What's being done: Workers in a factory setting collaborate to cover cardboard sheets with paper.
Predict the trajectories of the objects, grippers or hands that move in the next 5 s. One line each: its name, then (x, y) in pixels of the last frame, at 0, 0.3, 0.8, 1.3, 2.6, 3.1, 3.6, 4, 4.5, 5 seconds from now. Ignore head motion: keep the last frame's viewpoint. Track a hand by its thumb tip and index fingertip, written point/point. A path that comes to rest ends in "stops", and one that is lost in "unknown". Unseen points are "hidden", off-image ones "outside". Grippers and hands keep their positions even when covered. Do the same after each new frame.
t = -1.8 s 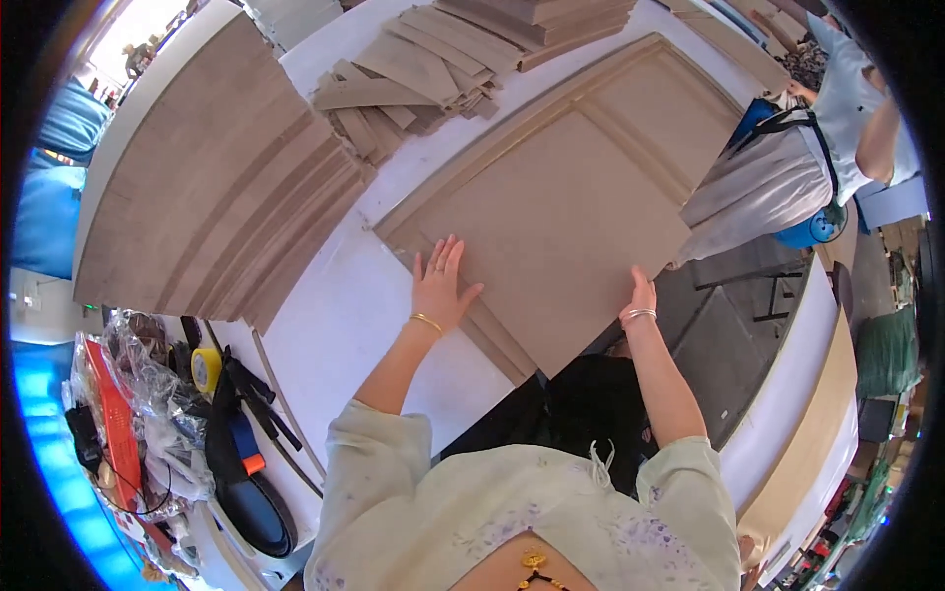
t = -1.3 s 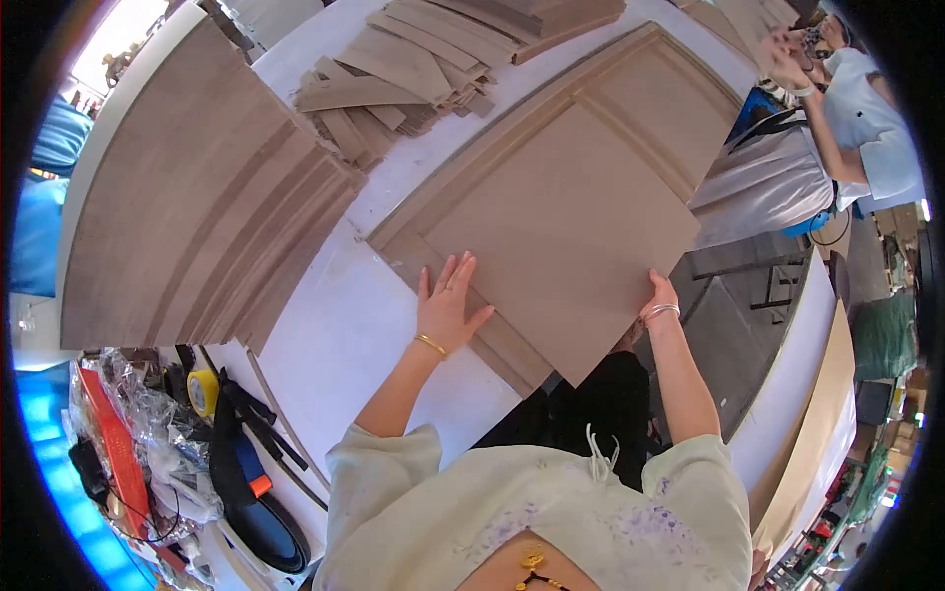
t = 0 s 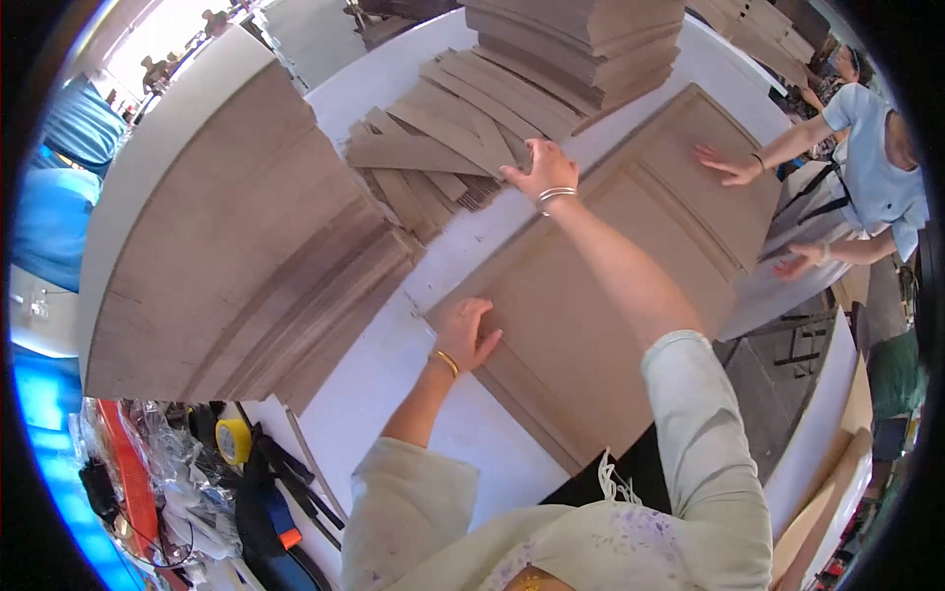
narrow cardboard strip: (495, 140) (484, 133) (486, 132) (700, 227) (679, 214) stops
left hand: (496, 331)/(487, 305) (493, 330)/(483, 309) (492, 329)/(483, 308) (474, 324)/(474, 310) (660, 216)/(650, 192) (676, 432)/(698, 406) (617, 456)/(616, 440) (571, 409)/(567, 416) (577, 419)/(570, 423) (580, 422)/(572, 425)
right hand: (507, 174)/(531, 150) (494, 167)/(517, 153) (542, 176)/(543, 182) (730, 298)/(737, 281) (734, 458)/(743, 446) (726, 510)/(754, 502) (732, 506)/(758, 497) stops

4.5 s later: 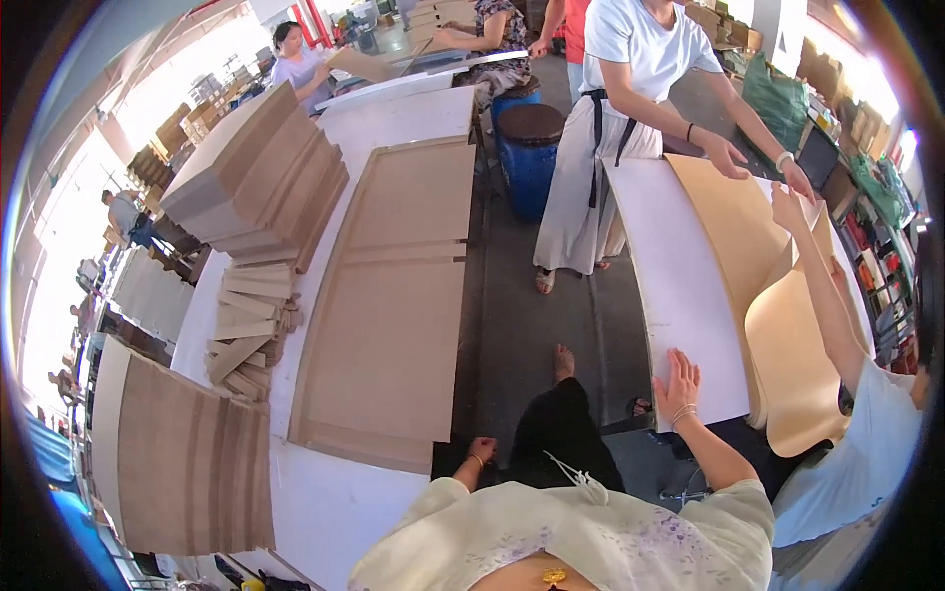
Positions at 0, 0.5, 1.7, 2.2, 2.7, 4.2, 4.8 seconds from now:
left hand: (495, 436)/(496, 443) (497, 437)/(496, 443) (497, 437)/(497, 442) (494, 435)/(496, 438) (500, 436)/(500, 441) (528, 396)/(528, 398) (720, 394)/(713, 396)
right hand: (657, 380)/(673, 350) (656, 379)/(672, 352) (660, 381)/(673, 353) (733, 434)/(736, 413) (808, 437)/(813, 424) (643, 451)/(644, 441) (700, 433)/(715, 420)

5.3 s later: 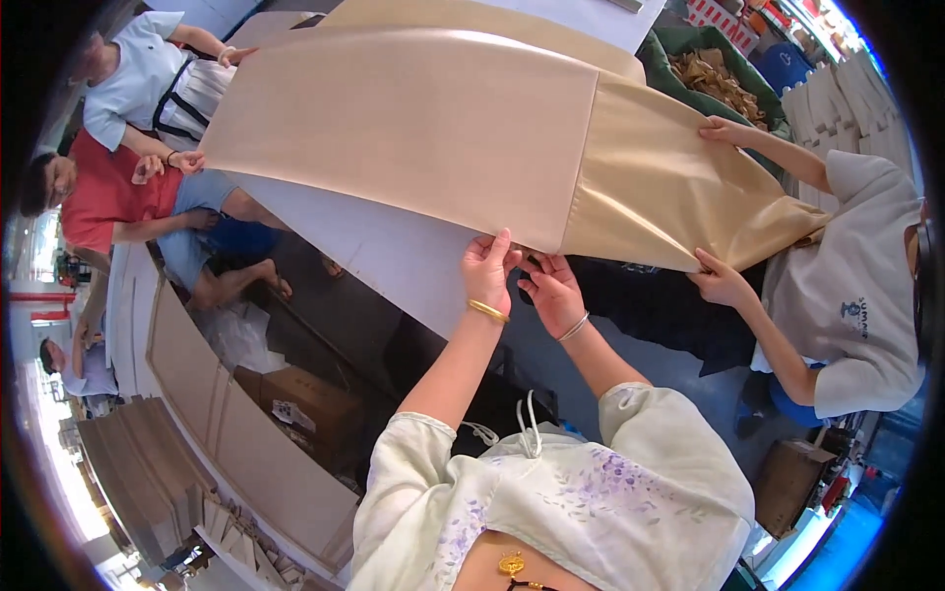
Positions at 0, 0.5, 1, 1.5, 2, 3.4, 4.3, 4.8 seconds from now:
large tan covering paper sheet: (413, 133) (415, 162) (330, 222) (277, 245) (174, 274) (213, 409) (227, 484) (241, 506)
left hand: (502, 231)/(498, 235) (465, 263)/(467, 263) (343, 335)/(343, 333) (340, 345)/(349, 344) (286, 349)/(279, 359) (234, 514)/(236, 521) (268, 548)/(271, 550) (286, 546)/(280, 553)
right hand: (537, 272)/(538, 243) (582, 236)/(558, 219) (530, 174)/(528, 170) (485, 185)/(485, 186) (303, 322)/(297, 321) (359, 372)/(363, 371) (401, 404)/(403, 403) (400, 413)/(404, 411)

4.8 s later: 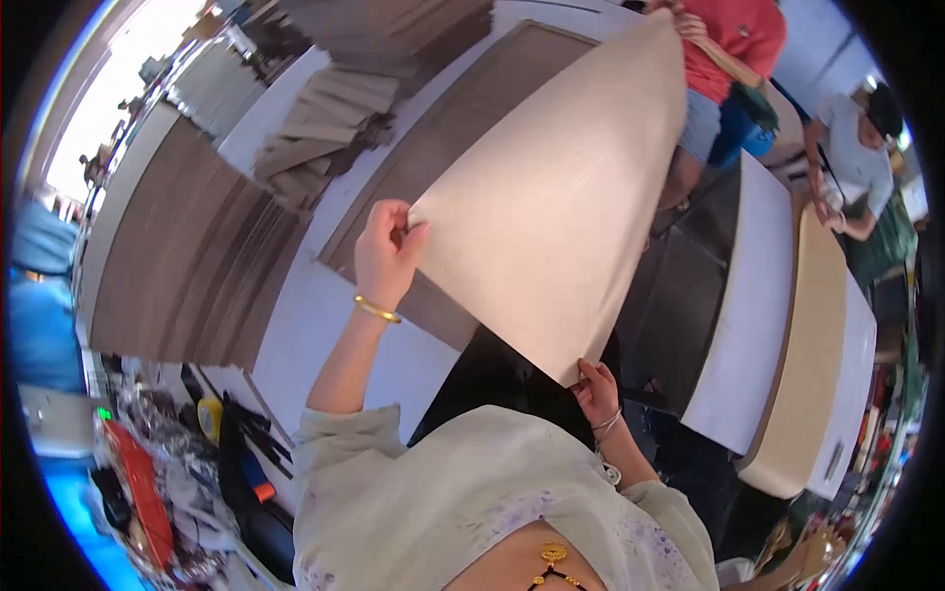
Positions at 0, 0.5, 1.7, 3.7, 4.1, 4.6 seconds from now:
large tan covering paper sheet: (554, 199) (538, 203) (506, 200) (489, 176) (488, 173) (495, 179)
left hand: (424, 228)/(406, 214) (392, 235)/(360, 218) (352, 251)/(325, 241) (356, 247)/(340, 240) (351, 246)/(336, 239) (349, 244)/(335, 239)
right hand: (583, 361)/(586, 365) (575, 375)/(579, 377) (566, 362)/(572, 367) (525, 324)/(531, 327) (518, 324)/(525, 328) (513, 323)/(521, 327)

